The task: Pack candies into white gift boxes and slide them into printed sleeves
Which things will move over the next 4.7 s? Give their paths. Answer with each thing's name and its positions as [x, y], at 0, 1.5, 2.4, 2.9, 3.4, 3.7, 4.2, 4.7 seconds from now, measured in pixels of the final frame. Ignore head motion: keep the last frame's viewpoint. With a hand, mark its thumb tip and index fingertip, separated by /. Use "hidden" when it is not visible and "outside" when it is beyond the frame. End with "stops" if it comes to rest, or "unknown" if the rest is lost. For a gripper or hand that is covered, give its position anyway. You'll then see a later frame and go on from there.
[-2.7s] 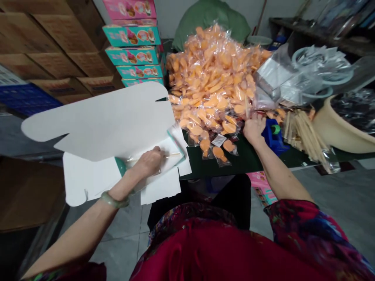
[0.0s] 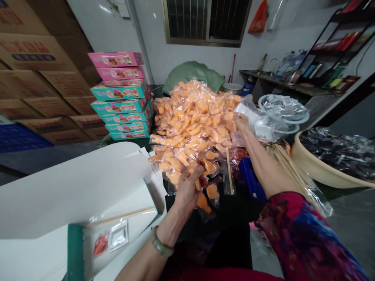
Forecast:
teal printed gift box with white interior: [111, 225] [111, 225] [111, 225] [111, 225] [104, 221] [99, 229] stops
bunch of wrapped orange candies: [193, 172] [113, 221] [64, 256] outside [72, 263] [93, 253] [64, 233] [77, 236]
small foil tray: hidden hidden [109, 211] [109, 211] [109, 211] [135, 210] [132, 217] [134, 214]
left hand: [205, 165]/[200, 172] [116, 222]/[110, 202] unknown
right hand: [226, 110]/[228, 116] [260, 137]/[270, 143] [251, 148]/[258, 153] [147, 193]/[147, 203] [149, 183]/[141, 180] [131, 203]/[115, 207] [128, 215]/[128, 204] [129, 214]/[129, 206]

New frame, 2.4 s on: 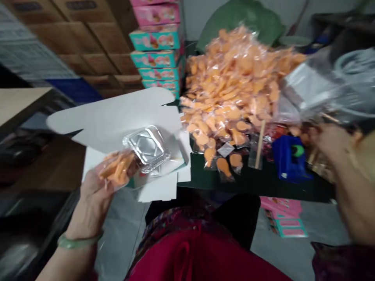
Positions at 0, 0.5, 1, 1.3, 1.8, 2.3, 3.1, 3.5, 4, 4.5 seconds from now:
teal printed gift box with white interior: [151, 156] [151, 156] [143, 156] [140, 160] stops
bunch of wrapped orange candies: [120, 168] [103, 176] [125, 174] [138, 173] [119, 155] [126, 161] [143, 174] [146, 172] [138, 174] [146, 173]
small foil tray: [146, 148] [146, 148] [146, 148] [165, 157] [161, 163] [163, 161] [167, 161] [165, 158] [167, 159] [163, 161]
right hand: [296, 126]/[304, 134] [174, 146]/[174, 154] [177, 138]/[170, 133] [162, 150]/[150, 150] [158, 160]/[159, 152] [159, 159]/[159, 154] [159, 159]/[160, 155] [157, 159]/[159, 158] stops

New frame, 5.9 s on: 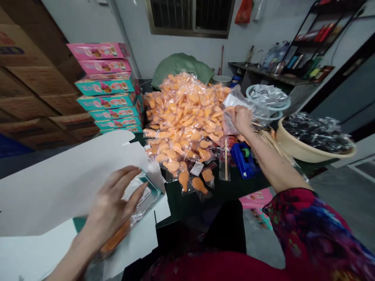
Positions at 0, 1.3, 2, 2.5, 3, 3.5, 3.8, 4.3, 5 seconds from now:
teal printed gift box with white interior: [123, 209] [123, 204] [123, 204] [110, 207] [98, 217] [107, 213] [123, 223] [100, 211] [95, 211]
bunch of wrapped orange candies: [115, 238] [98, 230] [120, 224] [86, 251] [86, 251] [86, 251] hidden hidden hidden
golden brown packet: hidden hidden hidden [108, 213] [114, 203] [114, 203] hidden hidden hidden
left hand: [139, 190]/[137, 178] [68, 226]/[69, 217] [145, 231]/[127, 211] [124, 243]/[115, 233] [57, 249]/[17, 247] [78, 224]/[76, 215] [120, 250]/[86, 232] [43, 220]/[75, 217] [68, 211]/[75, 222]

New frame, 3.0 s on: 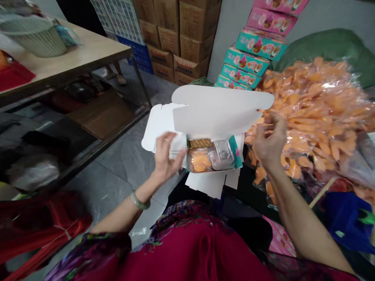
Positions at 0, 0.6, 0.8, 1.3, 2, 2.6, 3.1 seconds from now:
teal printed gift box with white interior: [212, 150] [218, 151] [217, 165] [231, 150] stops
left hand: [186, 148]/[178, 132] [192, 142]/[193, 135] [195, 176]/[193, 150] [200, 128]/[198, 137] [206, 132]/[198, 141] [200, 121]/[197, 124] [201, 122]/[208, 126]
right hand: [255, 126]/[258, 112] [242, 147]/[239, 137] [234, 169]/[230, 153] [247, 162]/[247, 153] [271, 144]/[257, 134] [257, 154]/[255, 145] [255, 155]/[255, 146]

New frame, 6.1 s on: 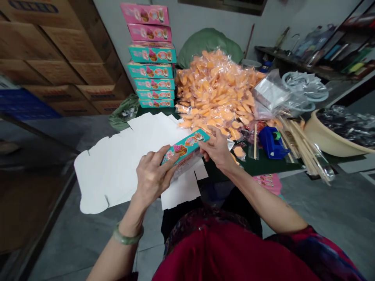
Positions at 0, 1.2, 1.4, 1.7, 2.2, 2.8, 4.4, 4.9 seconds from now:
teal printed gift box with white interior: [185, 151] [188, 148] [189, 148] [190, 147] [186, 141] [174, 147] [143, 34] [143, 35]
left hand: [175, 163]/[178, 155] [177, 155]/[177, 147] [178, 155]/[177, 147] [179, 156]/[176, 146] [180, 157]/[174, 149] [170, 165]/[163, 160] [108, 50]/[111, 61] unknown

